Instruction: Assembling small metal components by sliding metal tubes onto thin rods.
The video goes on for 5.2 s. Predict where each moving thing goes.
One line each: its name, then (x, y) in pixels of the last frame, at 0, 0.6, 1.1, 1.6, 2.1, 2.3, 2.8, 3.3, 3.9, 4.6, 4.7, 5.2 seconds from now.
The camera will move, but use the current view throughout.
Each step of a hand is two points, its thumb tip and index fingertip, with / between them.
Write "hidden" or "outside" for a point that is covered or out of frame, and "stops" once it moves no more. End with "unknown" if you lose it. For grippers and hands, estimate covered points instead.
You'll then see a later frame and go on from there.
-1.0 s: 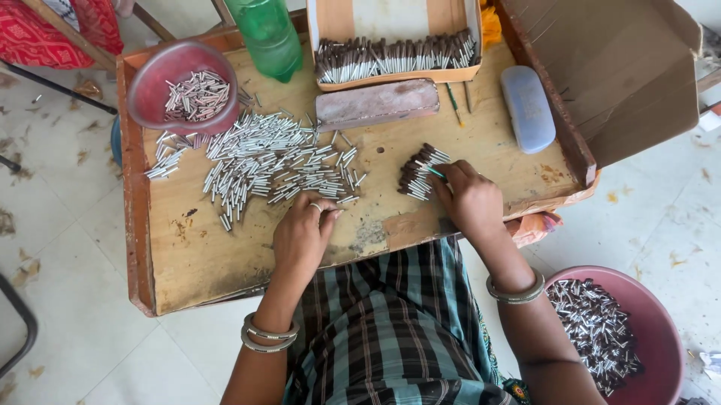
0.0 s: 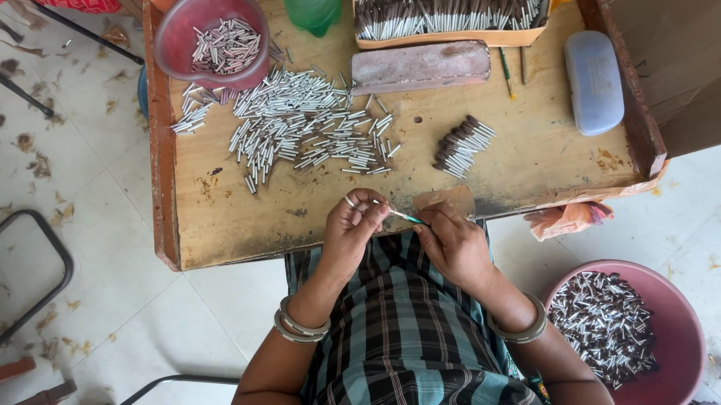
green-handled thin rod tool: (412, 219) (434, 239) (456, 168) (418, 208) (417, 217) (412, 219) (423, 227) (429, 220) (436, 191) (418, 214) (417, 220) (417, 223)
small silver metal tube: (383, 206) (412, 225) (443, 163) hidden hidden hidden hidden hidden hidden hidden hidden hidden
small silver metal tube: hidden hidden hidden (380, 202) (382, 201) (382, 207) (382, 212) (412, 212) hidden hidden hidden hidden
small silver metal tube: hidden hidden hidden hidden hidden hidden hidden hidden (384, 197) (385, 198) (387, 205) (389, 211)
left hand: (383, 207)/(383, 202) (409, 231)/(404, 230) (360, 186)/(353, 176) (387, 204)/(383, 200) (389, 206)/(384, 203) (385, 206)/(382, 201) (399, 218)/(390, 214) (410, 213)/(412, 206) (392, 199)/(387, 197) (392, 205)/(389, 202) (393, 207)/(390, 204) (403, 216)/(398, 211)
right hand: (418, 229)/(420, 216) (417, 246)/(424, 240) (451, 176)/(457, 172) (421, 203)/(418, 183) (420, 227)/(424, 215) (418, 228)/(422, 218) (421, 236)/(425, 229) (422, 234)/(429, 223) (434, 196)/(431, 179) (423, 227)/(426, 216) (423, 228)/(425, 217) (421, 233)/(423, 224)

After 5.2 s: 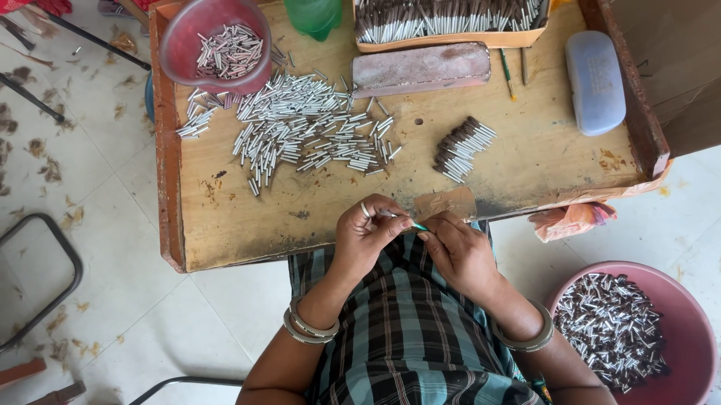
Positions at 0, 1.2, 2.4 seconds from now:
green-handled thin rod tool: (418, 226) (431, 188) (414, 224)
small silver metal tube: hidden (377, 183) (385, 211)
left hand: (404, 220)/(399, 214) (379, 190)/(368, 183) (392, 214)/(391, 210)
right hand: (422, 236)/(424, 228) (429, 196)/(433, 184) (421, 234)/(423, 223)

